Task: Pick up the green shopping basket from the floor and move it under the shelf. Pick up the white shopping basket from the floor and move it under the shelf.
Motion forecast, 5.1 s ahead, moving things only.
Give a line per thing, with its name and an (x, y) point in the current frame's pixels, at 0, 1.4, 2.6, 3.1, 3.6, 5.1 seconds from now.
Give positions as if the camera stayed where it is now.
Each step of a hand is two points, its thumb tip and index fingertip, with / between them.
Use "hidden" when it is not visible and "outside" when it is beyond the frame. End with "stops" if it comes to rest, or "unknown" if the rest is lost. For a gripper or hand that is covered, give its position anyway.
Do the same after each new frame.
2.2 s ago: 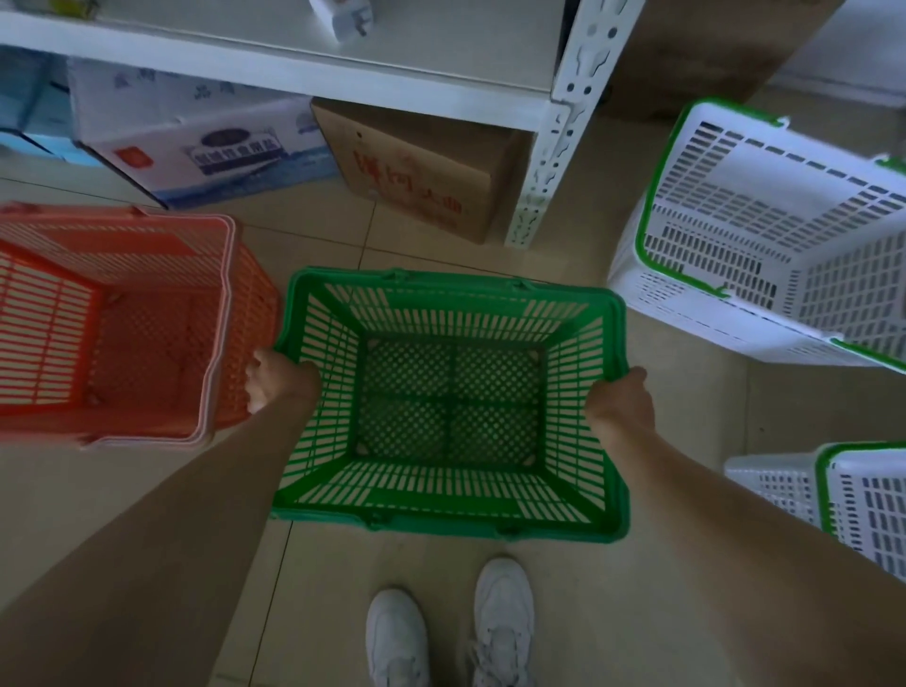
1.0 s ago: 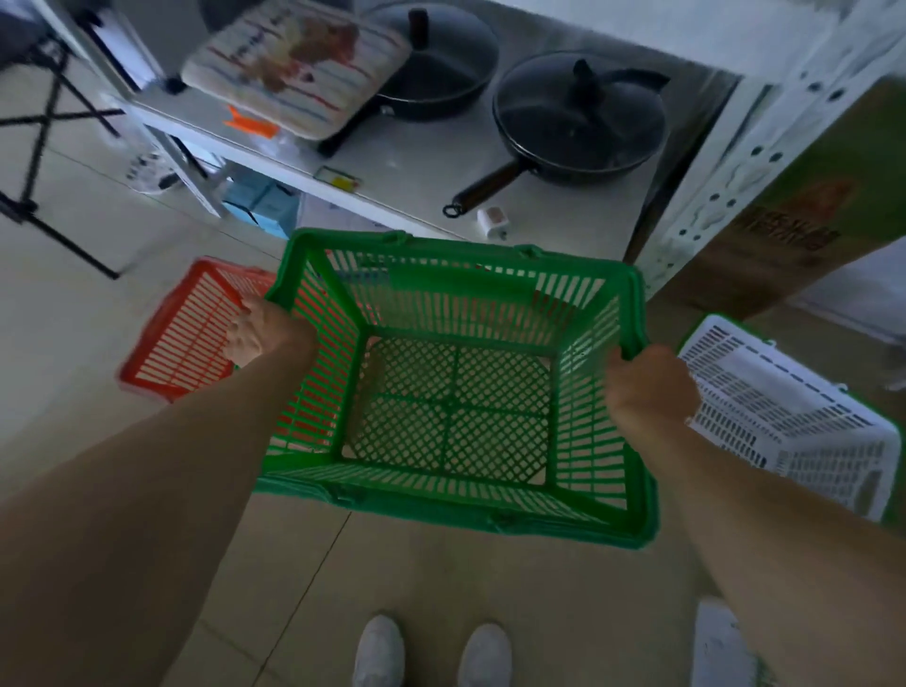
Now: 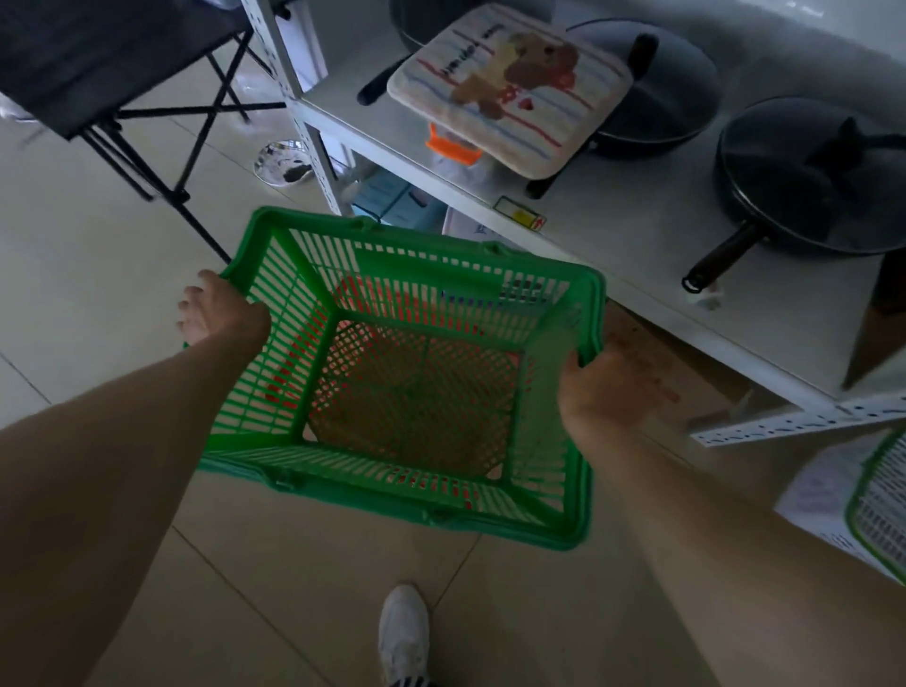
green shopping basket: (411, 382) (404, 396) (469, 430) (552, 469) (625, 499) (651, 473)
red shopping basket: (403, 390) (403, 390) (478, 429) (573, 473) (655, 508) (494, 446)
left hand: (250, 309)/(202, 281) (310, 330)/(294, 311) (377, 380)/(350, 369) (474, 400)/(449, 399) (549, 424)/(523, 416) outside
right hand: (581, 347)/(602, 367) (517, 405)/(533, 413) (595, 459)/(607, 465) (698, 522)/(708, 533) (787, 569)/(797, 581) outside

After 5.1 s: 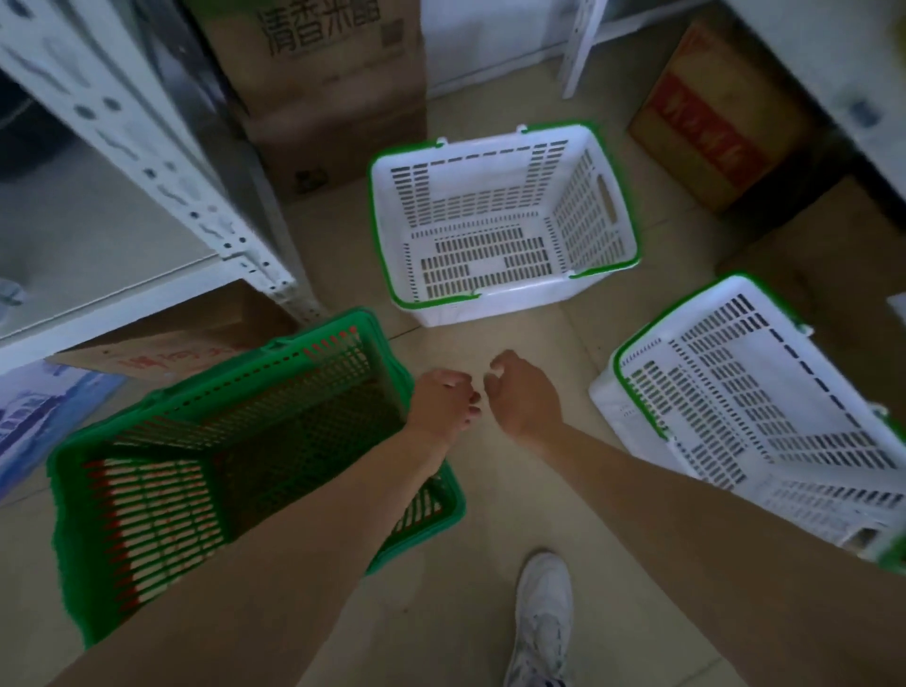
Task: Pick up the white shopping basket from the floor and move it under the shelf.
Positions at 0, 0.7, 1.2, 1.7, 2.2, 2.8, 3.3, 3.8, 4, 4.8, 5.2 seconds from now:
white basket with green handles: (757, 418) (757, 418) (757, 418) (755, 426) (731, 424) (744, 407) (743, 378) (591, 347) (492, 363) (187, 480) (218, 480)
left hand: (463, 384)/(475, 382) (681, 365)/(661, 336) (690, 358)/(689, 316) (688, 340)/(673, 291) (654, 328)/(623, 315) (628, 319)/(585, 303) (556, 332)/(534, 350) (347, 313)/(333, 342) (220, 368)/(190, 386) outside outside
right hand: (492, 370)/(495, 362) (781, 430)/(771, 437) (867, 500)/(868, 504) (879, 549)/(892, 568) (872, 520)/(875, 530) outside outside outside (822, 295)/(848, 306) (389, 343)/(428, 338) (364, 373)/(399, 367)

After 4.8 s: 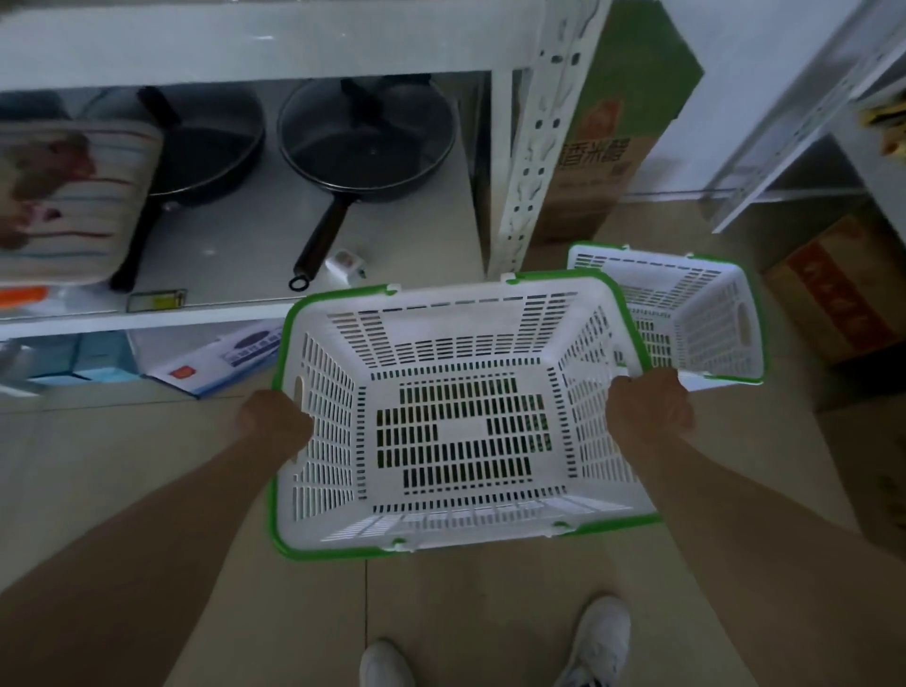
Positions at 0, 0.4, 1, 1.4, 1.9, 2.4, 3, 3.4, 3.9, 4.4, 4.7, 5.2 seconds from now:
white basket with green handles: (462, 419) (450, 430) (455, 445) (453, 451) (452, 450) (449, 454) (417, 469) stops
white basket with green handles: (672, 314) (672, 314) (672, 314) (672, 314) (672, 314) (672, 314) (672, 314) (672, 314) (672, 314) (672, 314) (662, 312) (651, 317)
left hand: (298, 423)/(289, 434) (298, 441)/(279, 433) (331, 450)/(307, 444) (335, 458)/(317, 461) (337, 466)/(312, 451) (332, 453)/(320, 461) (515, 405)/(519, 390) (608, 379)/(605, 376) (669, 359)/(652, 354) (618, 318)/(601, 299) (584, 309)/(564, 287) (565, 300)/(544, 297)
right hand: (637, 379)/(656, 384) (588, 392)/(607, 396) (577, 414)/(592, 417) (562, 426)/(577, 428) (566, 425)/(585, 418) (564, 425)/(576, 413) (578, 399)/(583, 397) (648, 381)/(649, 378) (733, 365)/(731, 365) (749, 339)/(751, 337) (744, 327)/(760, 316) (743, 322)/(762, 318)

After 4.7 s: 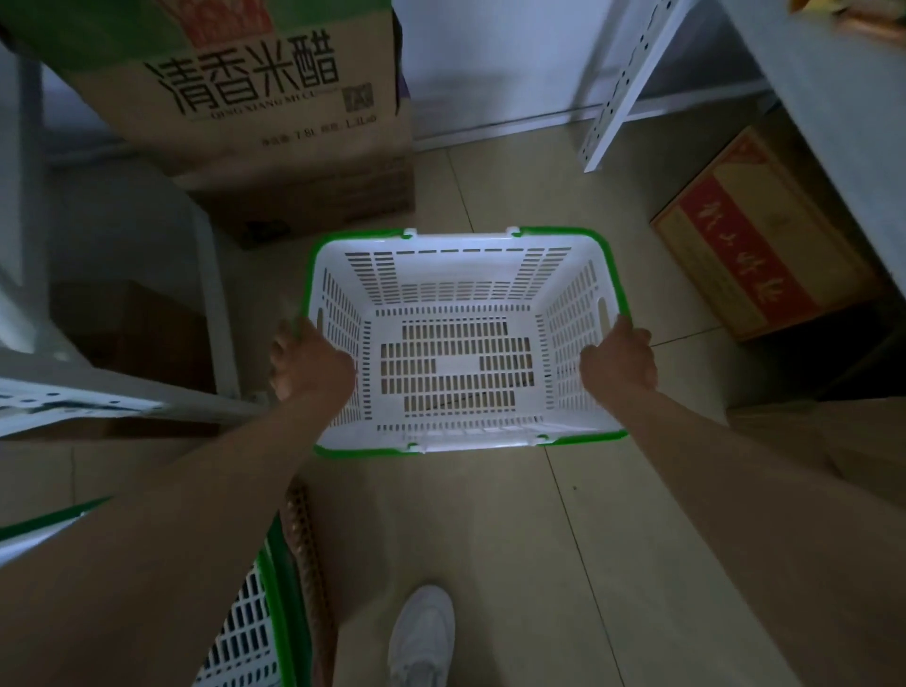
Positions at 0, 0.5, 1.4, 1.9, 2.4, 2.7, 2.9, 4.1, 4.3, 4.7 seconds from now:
white basket with green handles: (464, 344) (463, 346) (514, 334) (550, 362) (329, 545) outside outside outside outside outside
left hand: (335, 360)/(303, 324) (319, 341)/(294, 336) (304, 298)/(270, 316) (199, 339)/(174, 358) outside outside outside outside outside outside
right hand: (596, 348)/(622, 321) (603, 328)/(632, 314) (764, 280)/(780, 279) outside (839, 296)/(898, 336) (822, 458)/(905, 568) (643, 595)/outside (157, 607)/(215, 613) (207, 608)/(246, 608) (245, 612)/(297, 577)

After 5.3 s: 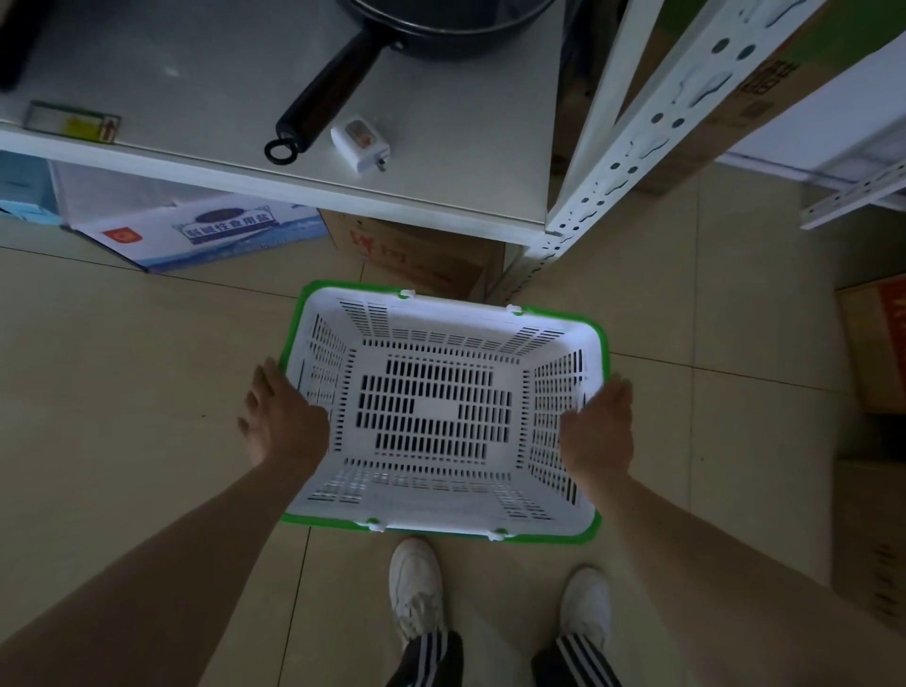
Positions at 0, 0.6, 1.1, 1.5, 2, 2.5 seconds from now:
white basket with green handles: (439, 419) (439, 417) (490, 423) (565, 424) (660, 400) (683, 325)
white basket with green handles: (439, 411) (442, 411) (499, 418) (583, 419) (685, 391) (714, 310)
left hand: (311, 414)/(267, 365) (299, 441)/(277, 432) (363, 457)/(340, 445) (454, 447)/(436, 439) (562, 404)/(541, 399) (597, 308)/(578, 302)
right hand: (577, 411)/(620, 376) (565, 494)/(577, 497) (631, 487)/(635, 489) (714, 489)/(716, 490) (805, 462)/(817, 466) (821, 379)/(828, 384)

